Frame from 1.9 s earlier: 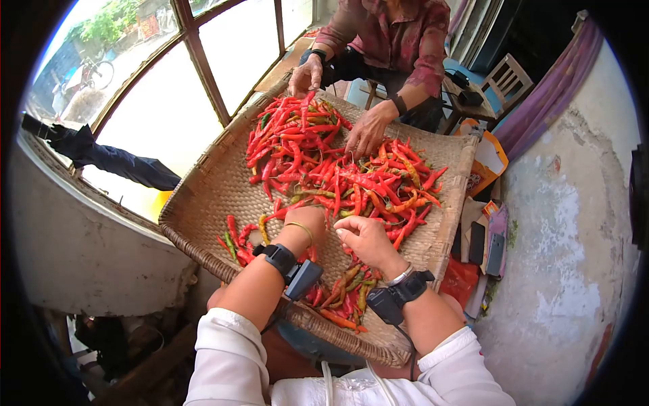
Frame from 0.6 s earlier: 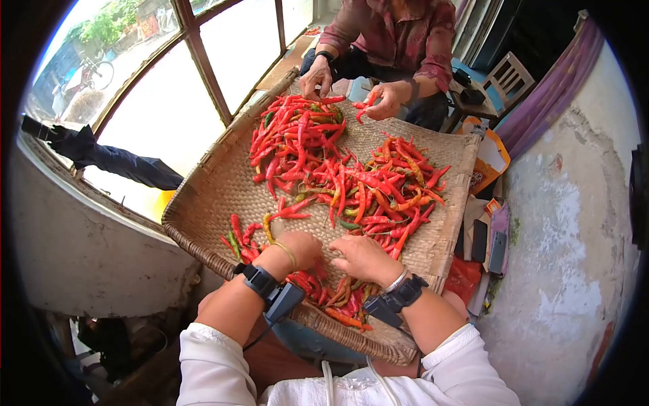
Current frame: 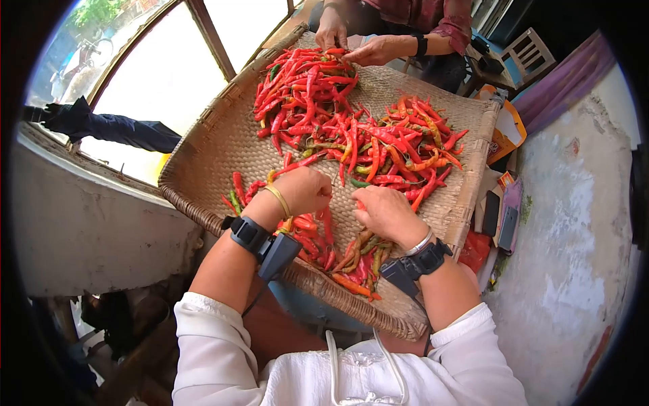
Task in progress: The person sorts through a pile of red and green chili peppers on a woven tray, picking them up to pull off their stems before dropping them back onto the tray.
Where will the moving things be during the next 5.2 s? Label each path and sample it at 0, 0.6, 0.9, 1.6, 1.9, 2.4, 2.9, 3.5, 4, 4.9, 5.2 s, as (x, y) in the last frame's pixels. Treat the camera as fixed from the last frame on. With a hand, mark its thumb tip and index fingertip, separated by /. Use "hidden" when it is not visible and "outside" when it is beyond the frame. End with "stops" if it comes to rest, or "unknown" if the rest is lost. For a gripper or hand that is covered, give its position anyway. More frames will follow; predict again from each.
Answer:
yellow-green chili pepper: hidden hidden hidden (301, 195) (299, 205) (335, 118) (357, 119) stops
slender red chili pepper: (328, 225) (328, 225) (328, 225) (320, 119) hidden hidden hidden hidden hidden hidden hidden
plump red chili pepper: hidden hidden hidden (320, 218) (320, 218) (320, 218) (324, 213) (321, 211) (329, 105) hidden hidden
left hand: (325, 200)/(322, 195) (295, 221)/(293, 207) (296, 222)/(294, 215) (318, 118)/(317, 121) (305, 186)/(294, 181) (326, 140)/(323, 142) (291, 211)/(289, 203) (299, 214)/(293, 211) (329, 138)/(329, 132) (335, 226)/(330, 215) (333, 225)/(328, 215)
right hand: (358, 213)/(358, 201) (360, 220)/(359, 210) (338, 263)/(327, 247) (342, 251)/(345, 245) (336, 246)/(338, 237) (340, 246)/(345, 238) (344, 241)/(349, 235) (346, 231)/(347, 227) (343, 237)/(342, 230) (347, 228)/(352, 219) (343, 227)/(349, 221)

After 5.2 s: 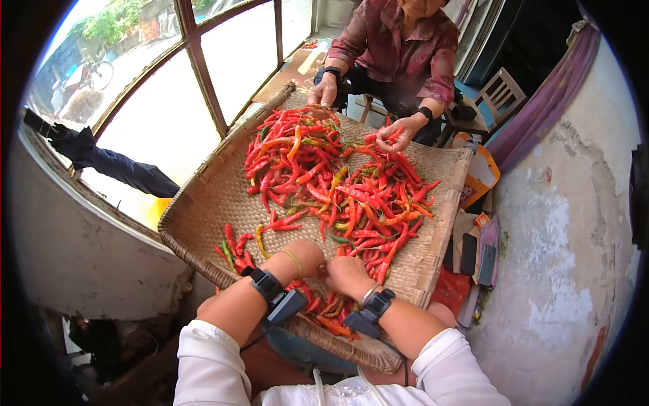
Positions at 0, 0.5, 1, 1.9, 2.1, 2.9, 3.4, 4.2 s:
left hand: (315, 275)/(311, 266) (313, 211)/(306, 204) (291, 221)/(291, 203) (294, 216)/(289, 218) (295, 206)/(290, 209) (306, 193)/(307, 188) (291, 243)/(285, 234) (283, 210)/(288, 202)
right hand: (324, 277)/(330, 271) (321, 284)/(320, 274) (319, 282)/(320, 277) (325, 278)/(326, 277) (326, 270)/(328, 270) (355, 221)/(347, 221) (339, 241)/(336, 236) (328, 258)/(327, 252)

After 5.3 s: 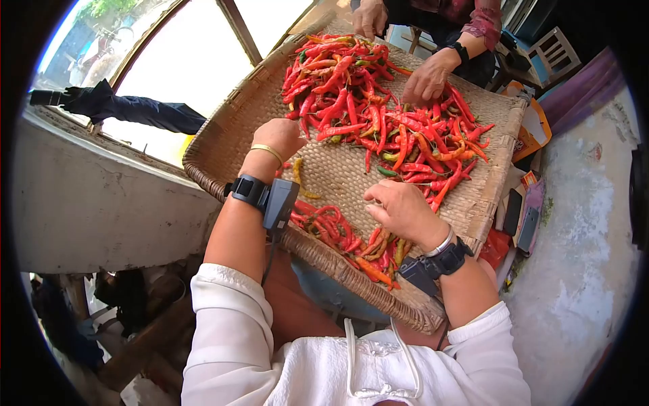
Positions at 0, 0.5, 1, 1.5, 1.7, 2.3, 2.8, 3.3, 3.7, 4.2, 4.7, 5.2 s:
long red chili pepper: hidden hidden hidden hidden hidden (350, 194) (355, 113) (356, 123) stops
light green chili pepper: hidden hidden hidden hidden hidden hidden (332, 199) (342, 160) (352, 124) (346, 150) stops
left hand: (304, 143)/(293, 141) (312, 195)/(303, 186) (294, 185)/(283, 166) (301, 190)/(290, 185) (323, 199)/(311, 192) (345, 178)/(347, 170) (334, 120)/(329, 103) (339, 184)/(332, 175) (345, 94)/(343, 100) (354, 172)/(344, 165) (356, 185)/(351, 173) (360, 186)/(354, 176)
right hand: (370, 209)/(371, 201) (356, 259)/(346, 257) (382, 218)/(380, 200) (433, 210)/(436, 199) (440, 207)/(443, 198) (442, 199)/(450, 197) (447, 191)/(448, 180) (440, 191)/(440, 179) (429, 194)/(429, 183) (417, 200)/(416, 185) (412, 203)/(416, 194) (407, 204)/(412, 196)

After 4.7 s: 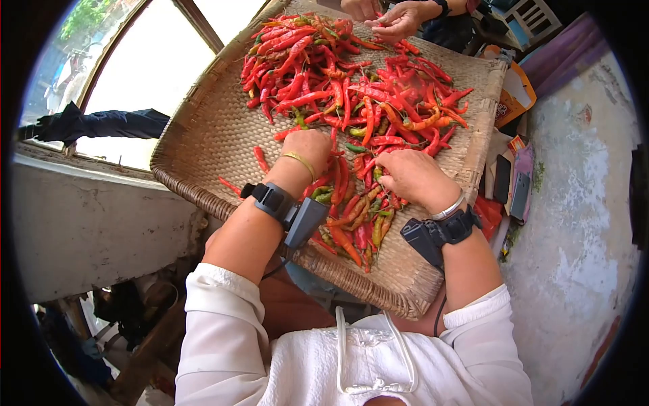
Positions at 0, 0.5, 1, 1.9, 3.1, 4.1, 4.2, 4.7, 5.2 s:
curled red chili pepper: hidden hidden hidden hidden (297, 183) (299, 152) stops
thin red chili pepper: hidden hidden hidden (291, 203) (291, 203) (291, 203) (291, 203) (285, 203) (257, 145)
left hand: (324, 167)/(318, 155) (329, 167)/(322, 157) (299, 103)/(293, 110) (271, 106)/(265, 106) (291, 185)/(281, 185) (280, 156)/(278, 150) (270, 135)/(267, 132) (284, 187)/(272, 184) (262, 134)/(252, 138)

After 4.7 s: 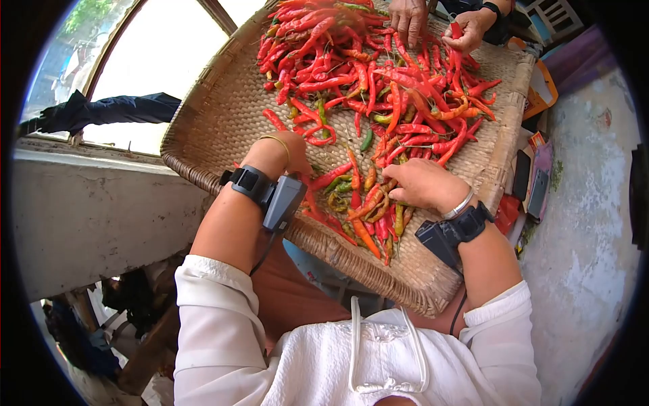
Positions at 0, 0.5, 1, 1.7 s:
thin red chili pepper: (307, 193) (277, 129) (272, 116) (272, 116)
pinkish red chili pepper: (331, 176) (331, 176) (345, 168) (362, 126)
left hand: (304, 173)/(291, 170) (281, 117)/(270, 122) (332, 173)/(325, 165) (343, 137)/(340, 131)
right hand: (397, 193)/(390, 175) (396, 189)/(391, 174) (396, 191)/(391, 175) (404, 176)/(398, 158)

